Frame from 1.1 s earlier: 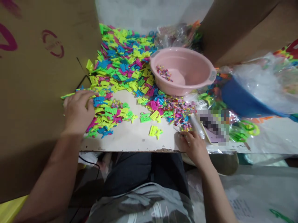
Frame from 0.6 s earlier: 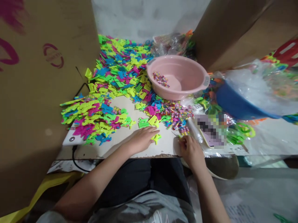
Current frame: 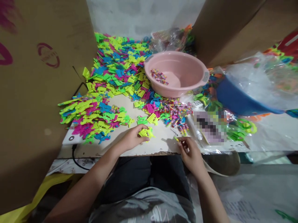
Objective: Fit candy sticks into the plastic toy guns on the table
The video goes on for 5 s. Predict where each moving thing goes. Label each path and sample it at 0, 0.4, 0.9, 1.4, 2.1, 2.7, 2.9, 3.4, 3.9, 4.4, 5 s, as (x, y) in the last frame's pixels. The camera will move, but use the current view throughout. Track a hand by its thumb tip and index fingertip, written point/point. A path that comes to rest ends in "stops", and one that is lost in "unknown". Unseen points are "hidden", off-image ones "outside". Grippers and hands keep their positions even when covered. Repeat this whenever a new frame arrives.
yellow toy gun: (146, 133) (152, 147) (146, 150) (151, 152) (150, 158) (150, 164) (152, 169) (143, 167) (71, 102) hidden hidden
green toy gun: (142, 120) (142, 120) (142, 120) (142, 120) (142, 120) (142, 120) (142, 120) (142, 120) (142, 120) (144, 121) (150, 144)
candy stick: (178, 141) (160, 155) (165, 155) (161, 156) (160, 157) (163, 162) (164, 168) (156, 170) (89, 98) hidden hidden
candy stick: hidden hidden hidden hidden hidden hidden hidden hidden hidden (176, 136) (165, 149)
left hand: (151, 138)/(149, 133) (152, 146)/(154, 142) (146, 142)/(143, 147) (152, 152)/(151, 148) (154, 158)/(146, 154) (152, 163)/(147, 166) (151, 170)/(149, 175) (146, 168)/(146, 170) (81, 113)/(86, 108) (142, 124)/(146, 117) (152, 141)/(150, 133)
right hand: (178, 142)/(177, 141) (160, 154)/(160, 156) (167, 153)/(166, 154) (163, 158)/(165, 157) (161, 159)/(162, 159) (161, 165)/(159, 160) (164, 169)/(160, 170) (152, 179)/(152, 172) (178, 136)/(177, 131) (178, 138)/(177, 134) (167, 151)/(163, 152)

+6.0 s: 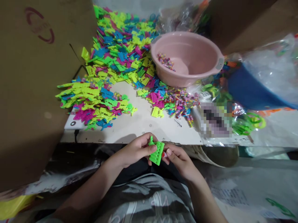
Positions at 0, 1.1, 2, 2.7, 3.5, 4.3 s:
green toy gun: (156, 152) (152, 158) (149, 153) hidden hidden hidden
yellow toy gun: (157, 113) (157, 113) (157, 113) (157, 113) (162, 119) (152, 136)
candy stick: (164, 154) (161, 164) (156, 154) hidden hidden hidden
candy stick: hidden hidden hidden hidden (178, 126) (166, 142)
left hand: (161, 147)/(156, 147) (161, 161)/(154, 151) (151, 150)/(150, 148) (104, 75)/(80, 54) (165, 120)/(161, 118) (159, 136)/(152, 133)
right hand: (166, 150)/(166, 162) (164, 165)/(163, 167) (154, 156)/(154, 161) (172, 120)/(171, 116) (179, 131)/(179, 126) (169, 143)/(166, 144)

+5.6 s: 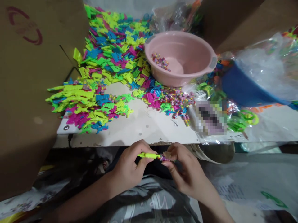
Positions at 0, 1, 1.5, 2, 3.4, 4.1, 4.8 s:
pink toy gun: (151, 98) (151, 98) (153, 106) (151, 138) (149, 145) (146, 150) (130, 130)
candy stick: hidden hidden (173, 135) (161, 141) (159, 147) (160, 147) (147, 126)
left hand: (150, 155)/(153, 159) (139, 102)/(141, 93) (154, 109)/(152, 109) (156, 135)/(155, 133) (153, 144)/(146, 141) (151, 149)/(147, 152) (131, 129)/(134, 128)
right hand: (166, 161)/(170, 166) (174, 120)/(172, 116) (177, 133)/(175, 131) (162, 143)/(157, 135) (160, 150)/(160, 150) (162, 149)/(159, 149) (163, 139)/(163, 129)

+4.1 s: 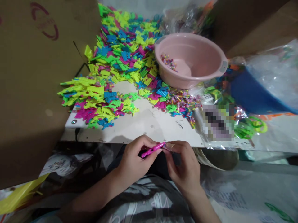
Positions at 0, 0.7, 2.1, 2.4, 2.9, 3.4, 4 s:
pink toy gun: (152, 150) (137, 128) (71, 77) stops
green toy gun: hidden hidden (164, 122) (155, 130) (154, 128) (157, 141) (154, 143)
candy stick: (167, 147) (154, 126) hidden hidden hidden hidden hidden
candy stick: hidden hidden hidden (178, 129) (166, 137) (167, 141) (166, 145)
left hand: (157, 149)/(154, 152) (138, 128)/(142, 127) (157, 125)/(168, 118) (154, 135)/(159, 127) (160, 129)/(153, 128) (166, 142)/(158, 137) (164, 146)/(158, 139)
right hand: (168, 150)/(166, 150) (169, 140)/(169, 130) (180, 122)/(177, 117) (177, 132)/(175, 129) (167, 139)/(162, 137) (170, 141)/(165, 139) (170, 142)/(168, 147)

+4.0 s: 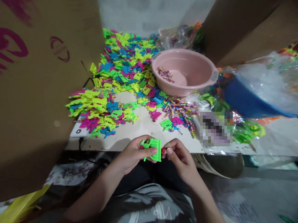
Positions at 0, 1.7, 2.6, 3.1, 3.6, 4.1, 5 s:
green toy gun: (166, 125) (166, 125) (156, 132) (158, 146) (158, 153) (157, 156) (146, 146)
candy stick: hidden hidden (167, 152) (168, 150) (167, 155) (164, 162) (158, 151)
right hand: (168, 148)/(167, 153) (170, 118)/(167, 116) (164, 156)/(162, 150) (172, 151)/(167, 143) (171, 153)/(169, 157) (166, 156)/(167, 164) (164, 150)/(163, 150)

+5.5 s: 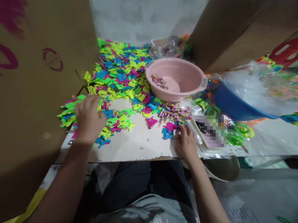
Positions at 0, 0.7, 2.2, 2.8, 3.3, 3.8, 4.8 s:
pink toy gun: (151, 123) (150, 130) (147, 159) (148, 162) (146, 161) (99, 119) (78, 99)
candy stick: hidden hidden (157, 161) (157, 166) (154, 166) (110, 115) hidden
candy stick: hidden hidden hidden hidden hidden (182, 135) (172, 149)
left hand: (106, 110)/(105, 97) (152, 133)/(152, 126) (154, 157)/(151, 156) (152, 161)/(151, 161) (151, 162)/(149, 161) (106, 119)/(106, 112) (167, 140)/(166, 136)
right hand: (179, 133)/(178, 125) (178, 139)/(173, 133) (158, 163)/(159, 166) (157, 167)/(161, 173) (156, 168)/(156, 172) (185, 144)/(182, 138) (172, 151)/(169, 147)

